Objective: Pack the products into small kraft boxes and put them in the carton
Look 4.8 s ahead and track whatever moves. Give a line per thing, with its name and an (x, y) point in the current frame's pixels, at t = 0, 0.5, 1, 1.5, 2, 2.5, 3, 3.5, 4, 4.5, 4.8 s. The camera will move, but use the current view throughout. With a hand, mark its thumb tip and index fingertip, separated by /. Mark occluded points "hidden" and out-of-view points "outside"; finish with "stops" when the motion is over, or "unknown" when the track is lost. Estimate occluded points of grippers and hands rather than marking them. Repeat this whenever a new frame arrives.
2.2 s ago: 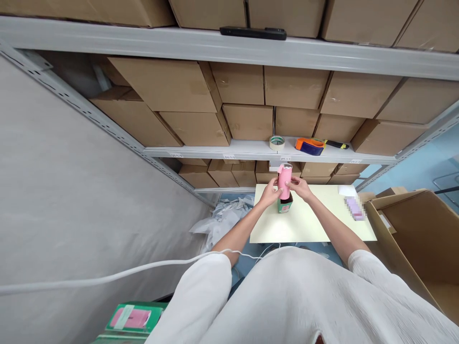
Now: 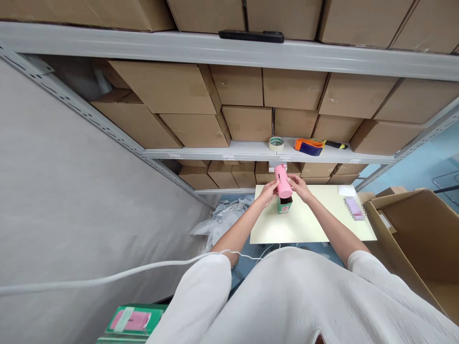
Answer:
pink tumbler: (283, 182) (283, 183) (281, 181) (282, 182) (284, 180) (286, 181) (288, 183) (291, 183) (286, 190) (283, 195) (282, 198)
left hand: (280, 178)/(283, 180) (283, 180)/(283, 182) (287, 188)/(280, 177) (285, 189)/(281, 179) (290, 187)/(282, 180) (287, 191)/(282, 179) (286, 199)/(279, 186) (279, 198)/(277, 191) (276, 197)/(274, 190) stops
right hand: (287, 179)/(286, 176) (288, 179)/(287, 178) (288, 181)/(286, 178) (292, 176)/(287, 176) (282, 177)/(287, 166) (284, 181)/(288, 169) (291, 180)/(292, 169) (293, 181)/(294, 171) (290, 192)/(286, 181) (283, 200)/(280, 192) (286, 203)/(281, 194)

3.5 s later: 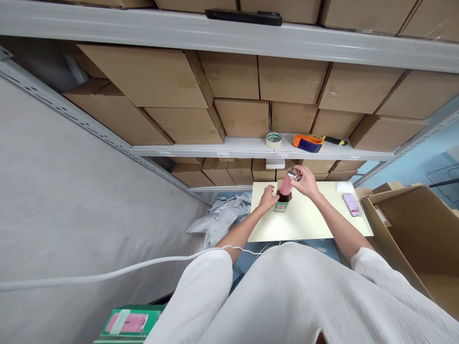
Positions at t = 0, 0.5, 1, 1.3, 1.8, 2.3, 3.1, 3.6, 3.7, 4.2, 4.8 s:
pink tumbler: (289, 182) (284, 189) (281, 194) (280, 196) (280, 197) (280, 197) hidden hidden hidden hidden hidden
right hand: (291, 180)/(292, 169) (288, 191)/(283, 179) (281, 199)/(278, 190) (284, 201)/(279, 193) (285, 196)/(283, 190) (287, 193)/(287, 188) (288, 192)/(285, 190) (286, 200)/(284, 192) stops

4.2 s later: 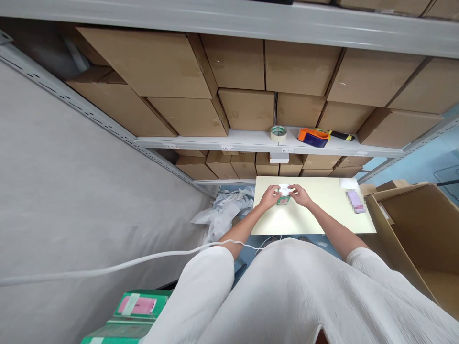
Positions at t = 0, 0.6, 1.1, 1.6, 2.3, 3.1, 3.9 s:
green and white product box: (284, 196) (284, 195) (284, 193) (277, 192) (263, 181) stops
left hand: (280, 194)/(281, 190) (281, 199)/(281, 189) (283, 201)/(280, 184) (272, 196)/(272, 181) (262, 191)/(256, 176) (264, 189)/(262, 177) (286, 185)/(290, 176)
right hand: (290, 193)/(288, 189) (289, 194)/(288, 189) (288, 198)/(287, 183) (280, 194)/(279, 183) (266, 182)/(265, 171) (280, 181)/(279, 171) (317, 144)/(316, 136)

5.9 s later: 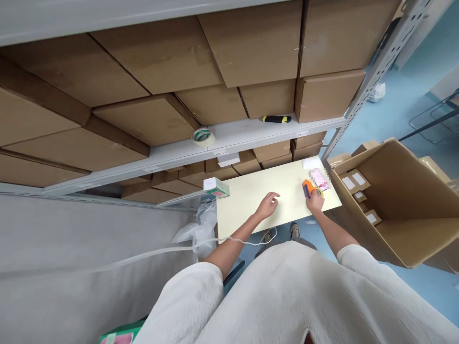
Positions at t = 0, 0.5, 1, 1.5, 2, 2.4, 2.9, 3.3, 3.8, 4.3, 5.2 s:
left hand: (275, 201)/(280, 197) (278, 202)/(283, 199) (258, 224)/(262, 218) (235, 290)/(237, 279) outside outside outside outside outside unknown
right hand: (308, 196)/(309, 194) (306, 194)/(308, 192) (284, 200)/(283, 199) (244, 254)/(244, 252) (230, 315)/(230, 312) outside outside outside outside unknown

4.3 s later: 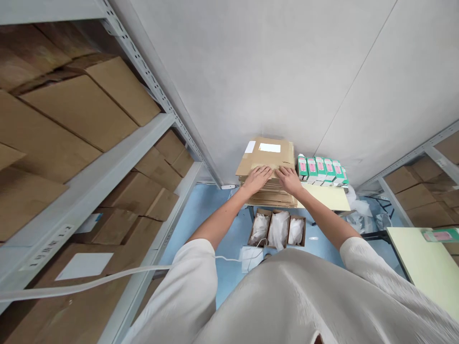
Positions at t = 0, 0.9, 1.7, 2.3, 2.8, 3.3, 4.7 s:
small kraft box with white labels: (267, 158) (333, 176) (444, 275) outside (450, 274) (436, 274) (432, 278)
left hand: (269, 178)/(274, 171) (333, 197)/(343, 193) (431, 275)/(448, 287) (440, 278)/(456, 292) (431, 267)/(441, 274) (427, 273)/(434, 278) (420, 259)/(419, 254)
right hand: (280, 178)/(275, 171) (349, 204)/(343, 191) outside/(454, 294) outside (455, 294)/(453, 290) (458, 291)/(455, 287) (457, 303)/outside

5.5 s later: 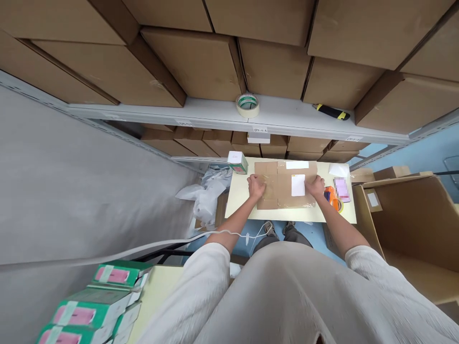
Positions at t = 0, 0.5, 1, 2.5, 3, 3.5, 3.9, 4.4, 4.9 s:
small kraft box with white labels: (286, 184) (288, 178) (284, 182) (282, 188) (282, 191) (277, 193) (273, 195) (283, 192) (287, 191)
left hand: (264, 183)/(257, 176) (258, 167)/(254, 162) (259, 171)/(263, 167) (264, 183)/(263, 170) (264, 185)/(262, 170) (258, 189)/(256, 175) (258, 191)/(255, 177) (272, 188)/(269, 176) (276, 190)/(278, 180)
right hand: (306, 181)/(316, 176) (315, 178)/(317, 176) (310, 183)/(306, 181) (300, 186)/(303, 179) (300, 187)/(302, 180) (294, 189)/(295, 182) (291, 191)/(292, 184) (302, 188)/(302, 182) (316, 193)/(316, 189)

